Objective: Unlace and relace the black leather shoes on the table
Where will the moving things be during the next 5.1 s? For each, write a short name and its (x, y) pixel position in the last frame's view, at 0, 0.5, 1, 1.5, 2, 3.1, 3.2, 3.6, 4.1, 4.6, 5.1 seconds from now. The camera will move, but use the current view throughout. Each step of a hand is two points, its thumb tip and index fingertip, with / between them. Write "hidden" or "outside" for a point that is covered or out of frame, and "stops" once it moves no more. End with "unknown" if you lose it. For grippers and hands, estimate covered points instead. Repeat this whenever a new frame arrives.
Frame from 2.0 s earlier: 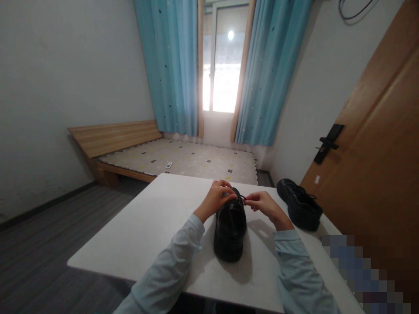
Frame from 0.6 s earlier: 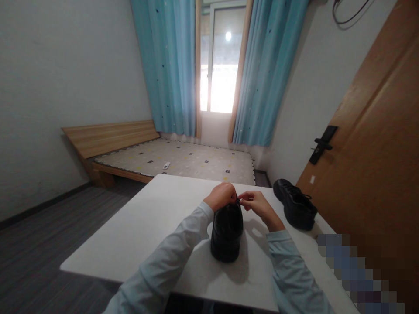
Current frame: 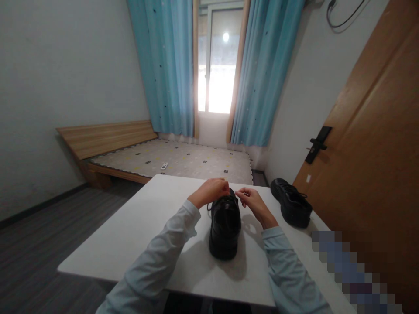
black shoelace: (228, 197) (224, 198) (224, 196) (222, 195) (219, 196) (221, 201) stops
left hand: (228, 193)/(228, 194) (215, 192)/(212, 195) (209, 185)/(208, 188) (196, 177)/(196, 179) (186, 176)/(187, 177) (219, 202)/(218, 202) (219, 202)/(218, 201) (219, 205)/(220, 203) (221, 203)/(219, 198) stops
right hand: (234, 193)/(236, 196) (231, 198)/(233, 197) (238, 193)/(240, 197) (239, 198)/(241, 199) (239, 198)/(239, 197) (226, 199)/(223, 202) (226, 199)/(223, 201) (226, 199)/(222, 202) (226, 200)/(221, 202) (225, 202)/(222, 203) (225, 205)/(221, 204)

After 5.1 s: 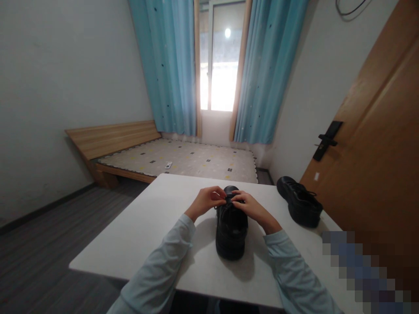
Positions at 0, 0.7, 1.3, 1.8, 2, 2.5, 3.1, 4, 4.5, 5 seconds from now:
black shoelace: (228, 200) (229, 198) (237, 195) (237, 198) (237, 198) (240, 198) (239, 200) (237, 201) (237, 201) (233, 197)
left hand: (227, 204)/(225, 198) (225, 195)/(225, 195) (232, 213)/(231, 191) (232, 212)/(234, 193) (232, 211)/(234, 194) (236, 210)/(242, 201) (236, 206)/(238, 204) (238, 208)/(238, 203) (239, 206)/(238, 204) (227, 190)/(229, 194)
right hand: (232, 203)/(228, 203) (232, 200)/(231, 202) (257, 177)/(256, 182) (247, 190)/(250, 195) (244, 192)/(246, 199) (243, 201)/(247, 197) (240, 201)/(245, 202) (236, 201)/(240, 201) (235, 206)/(237, 198) (237, 215)/(232, 192)

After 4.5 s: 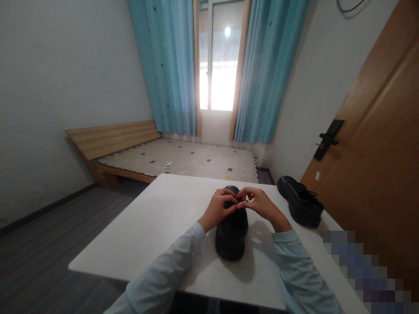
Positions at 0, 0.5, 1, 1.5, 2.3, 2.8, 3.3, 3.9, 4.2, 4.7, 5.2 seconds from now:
left hand: (239, 207)/(238, 205) (228, 191)/(229, 195) (231, 199)/(229, 203) (230, 210)/(227, 213) (230, 196)/(226, 199) (227, 195)/(224, 198) (222, 196)/(220, 200) (224, 197)/(225, 195) (226, 197)/(230, 198) (227, 199)/(230, 200) (225, 197)/(225, 197)
right hand: (235, 206)/(237, 198) (238, 215)/(233, 193) (239, 214)/(234, 194) (239, 215)/(235, 196) (235, 194)/(238, 195) (238, 193)/(239, 195) (241, 195)/(244, 198) (241, 197)/(240, 198) (242, 198)/(237, 200) (238, 198)/(238, 203) (244, 200)/(245, 202)

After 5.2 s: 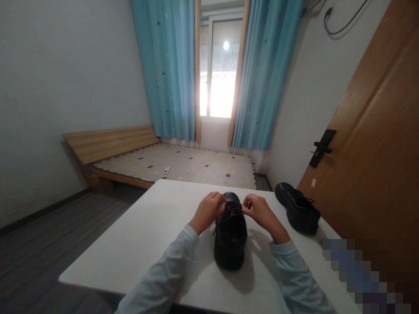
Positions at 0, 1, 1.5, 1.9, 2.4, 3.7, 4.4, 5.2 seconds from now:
left hand: (224, 203)/(224, 204) (229, 204)/(227, 207) (226, 200)/(223, 205) (231, 207)/(229, 206) (228, 202)/(224, 207) (221, 206)/(224, 204) (234, 212)/(232, 210) (232, 210)/(231, 210)
right hand: (242, 206)/(244, 209) (236, 204)/(242, 209) (242, 208)/(248, 213) (241, 208)/(240, 208) (243, 207)/(243, 210) (242, 210)/(244, 213) (232, 208)/(239, 209) (234, 207)/(240, 210)

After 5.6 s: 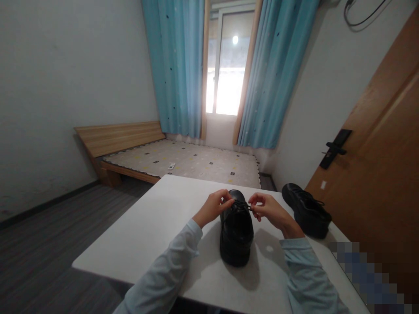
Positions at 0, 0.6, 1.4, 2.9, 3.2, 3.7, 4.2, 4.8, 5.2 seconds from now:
black shoelace: (241, 207) (240, 206) (240, 204) (238, 206) (238, 206) (238, 205) (232, 202) (231, 201) (229, 200)
left hand: (233, 200)/(230, 203) (234, 202)/(236, 205) (240, 200)/(236, 203) (230, 200)/(226, 204) (232, 200)/(228, 204) (231, 194)/(229, 194) (230, 193)/(229, 195) stops
right hand: (251, 209)/(250, 205) (251, 209)/(250, 208) (240, 198)/(247, 205) (243, 201)/(251, 208) (243, 201)/(252, 208) (238, 216)/(237, 203) (234, 219)/(229, 208) (237, 216)/(230, 212) (234, 216)/(227, 207)

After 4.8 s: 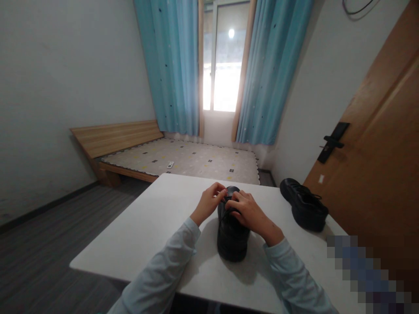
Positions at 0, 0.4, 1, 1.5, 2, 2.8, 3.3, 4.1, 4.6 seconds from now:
black shoelace: (228, 198) (226, 197) (229, 200) (232, 197) (234, 198) (232, 197) (234, 199) (249, 190) (270, 202)
left hand: (227, 191)/(225, 193) (228, 192)/(227, 194) (225, 190)/(223, 190) (231, 195)/(231, 194) (235, 198)/(233, 198) (233, 195)/(231, 196) (235, 197)/(234, 198) (244, 193)/(250, 194) (260, 208)/(271, 205)
right hand: (233, 213)/(227, 208) (231, 213)/(224, 204) (232, 203)/(237, 205) (231, 199)/(236, 201) (229, 198)/(239, 206) (227, 203)/(230, 201) (226, 209)/(229, 192) (227, 210)/(231, 197) unknown

